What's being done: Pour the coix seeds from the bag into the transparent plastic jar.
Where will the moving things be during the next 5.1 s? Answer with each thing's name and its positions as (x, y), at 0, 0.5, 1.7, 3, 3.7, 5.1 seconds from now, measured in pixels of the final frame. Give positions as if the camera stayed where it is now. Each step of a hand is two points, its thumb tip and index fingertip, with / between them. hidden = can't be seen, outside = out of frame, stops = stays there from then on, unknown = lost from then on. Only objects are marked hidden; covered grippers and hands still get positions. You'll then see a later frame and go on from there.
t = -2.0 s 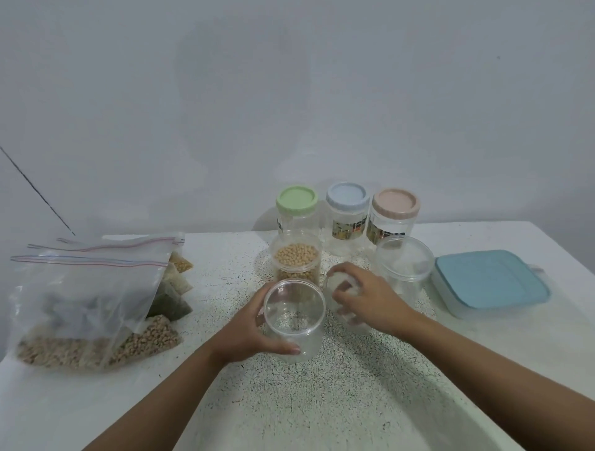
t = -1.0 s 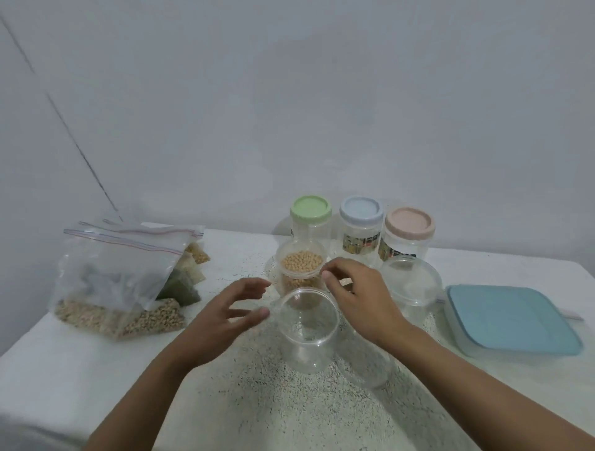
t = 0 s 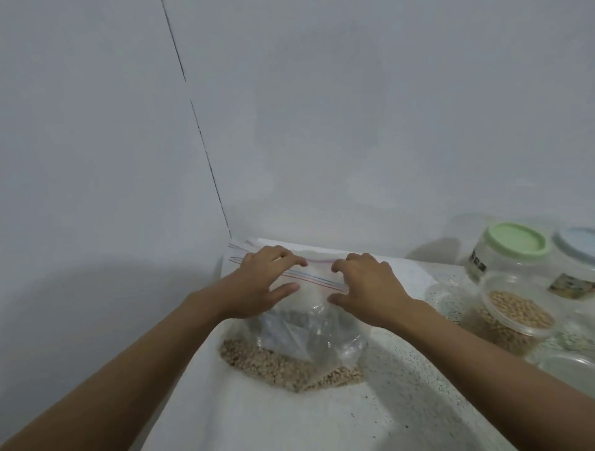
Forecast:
zip bag of coix seeds: (293, 333) (289, 332) (422, 358) (435, 392) (438, 366) (441, 381)
left hand: (299, 284)/(306, 265) (296, 287)/(293, 284) (437, 284)/(433, 295) (444, 326)/(446, 331) (378, 299)/(372, 309) (434, 298)/(433, 301)
right hand: (326, 293)/(333, 270) (322, 298)/(330, 299) (442, 249)/(449, 224) (433, 333)/(428, 303) (514, 330)/(507, 305) (504, 292)/(506, 300)

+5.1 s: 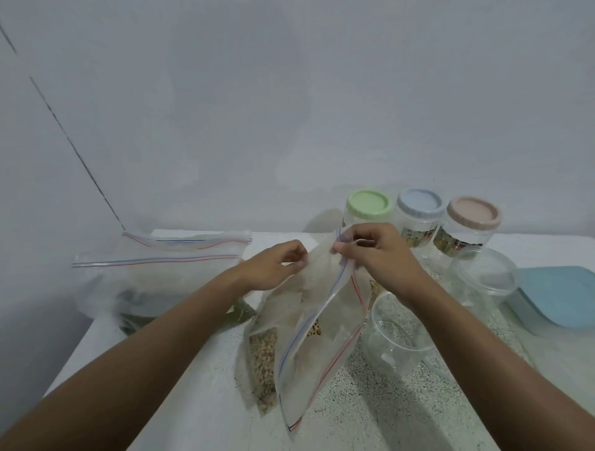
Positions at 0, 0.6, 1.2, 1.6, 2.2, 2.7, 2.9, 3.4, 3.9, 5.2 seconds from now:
zip bag of coix seeds: (302, 330) (301, 312) (305, 277) (309, 286) (311, 277) (303, 221) (308, 210) (338, 204) (352, 217) (365, 221)
left hand: (303, 262)/(304, 264) (274, 225)/(274, 229) (255, 195)/(258, 199) (252, 225)/(261, 220) (237, 206)/(240, 209) (221, 155)/(224, 155) (220, 142)/(224, 135) (233, 129)/(242, 127) (246, 127)/(256, 123) (263, 114)/(279, 112)
right hand: (337, 246)/(340, 253) (320, 206)/(321, 217) (325, 182)/(322, 192) (322, 197)/(319, 206) (338, 196)/(334, 204) (361, 136)/(358, 144) (372, 124)/(370, 131) (439, 126)/(438, 132) (481, 152)/(490, 157) (510, 151)/(518, 167)

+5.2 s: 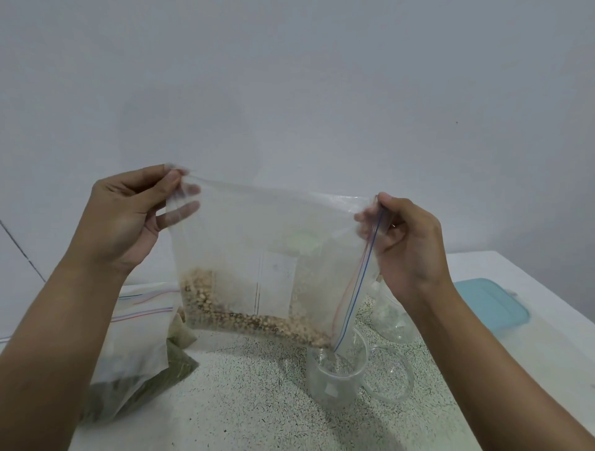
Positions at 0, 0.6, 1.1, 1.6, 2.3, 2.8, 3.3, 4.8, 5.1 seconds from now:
zip bag of coix seeds: (270, 263) (275, 264) (275, 261) (274, 260) (271, 263) (275, 262) (270, 257) (257, 241) (256, 241)
left hand: (174, 178)/(187, 177) (184, 176)/(198, 175) (186, 172)/(199, 172) (187, 174)/(201, 172) (181, 171)/(195, 172) (184, 168)/(196, 166) (177, 162)/(190, 160) (166, 137)/(182, 135) (165, 135)/(178, 135)
right hand: (375, 197)/(377, 210) (383, 203)/(388, 215) (383, 202)/(394, 219) (386, 205)/(393, 216) (383, 204)/(389, 215) (387, 202)/(396, 214) (381, 198)/(391, 211) (371, 184)/(382, 195) (370, 182)/(382, 197)

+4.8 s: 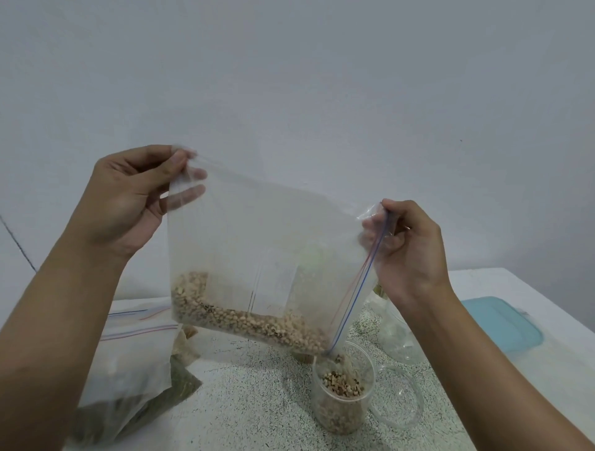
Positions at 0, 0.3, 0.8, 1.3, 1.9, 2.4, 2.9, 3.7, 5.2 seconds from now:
zip bag of coix seeds: (265, 259) (264, 260) (264, 260) (278, 265) (286, 268) (275, 272) (278, 264) (285, 274) (282, 260)
left hand: (178, 159)/(193, 156) (177, 157)/(190, 157) (181, 156)/(195, 157) (196, 164)/(208, 166) (206, 169)/(220, 169) (196, 167)/(210, 169) (196, 165)/(211, 167) (210, 174)/(223, 176) (209, 160)/(221, 162)
right hand: (378, 203)/(390, 215) (377, 202)/(389, 217) (382, 205)/(396, 218) (392, 210)/(402, 220) (399, 214)/(418, 227) (390, 219)/(402, 227) (386, 211)/(402, 224) (398, 223)/(411, 232) (390, 209)/(406, 219)

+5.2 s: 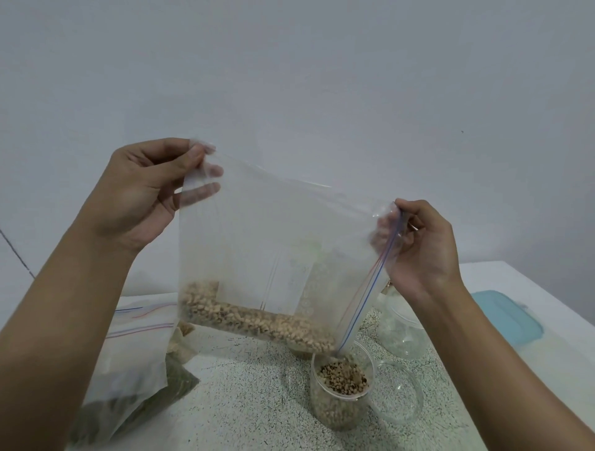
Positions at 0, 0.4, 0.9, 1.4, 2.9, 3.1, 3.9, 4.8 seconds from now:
zip bag of coix seeds: (279, 257) (278, 256) (270, 258) (269, 256) (266, 253) (267, 253) (268, 253) (280, 254)
left hand: (200, 153)/(213, 154) (199, 147)/(213, 149) (187, 146)/(203, 147) (181, 143)/(192, 136) (183, 141)/(198, 143) (183, 142)/(200, 143) (182, 140)/(197, 141) (202, 143)/(217, 144)
right hand: (390, 203)/(407, 213) (394, 206)/(410, 216) (386, 209)/(402, 222) (383, 205)/(398, 217) (380, 201)/(395, 212) (380, 202)/(394, 213) (382, 201)/(397, 213) (393, 202)/(408, 214)

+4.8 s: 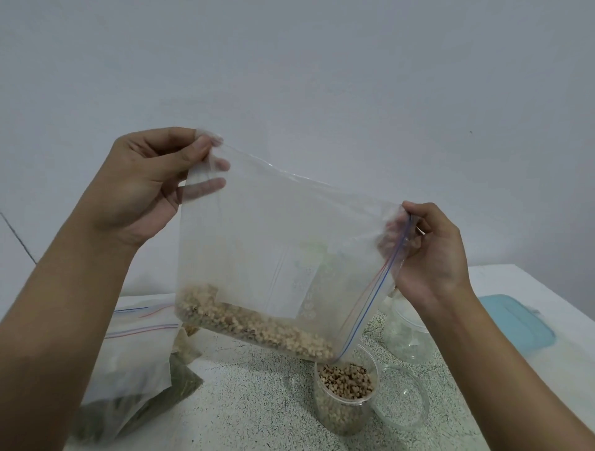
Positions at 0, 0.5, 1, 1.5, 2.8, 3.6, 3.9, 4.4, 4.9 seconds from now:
zip bag of coix seeds: (283, 256) (294, 256) (303, 265) (299, 264) (291, 262) (279, 258) (280, 259) (275, 256) (280, 253)
left hand: (206, 145)/(220, 146) (218, 147)/(235, 149) (237, 154)/(253, 157) (225, 150)/(242, 153) (229, 148)/(240, 150) (202, 130)/(216, 133) (203, 130)/(214, 133) (204, 129)/(214, 133) (213, 129)/(223, 133)
right hand: (399, 204)/(413, 216) (408, 207)/(426, 220) (423, 216)/(441, 228) (418, 215)/(437, 230) (402, 228)/(408, 239) (391, 225)/(401, 230) (391, 224)/(401, 231) (388, 221)/(392, 231) (389, 218)/(395, 228)

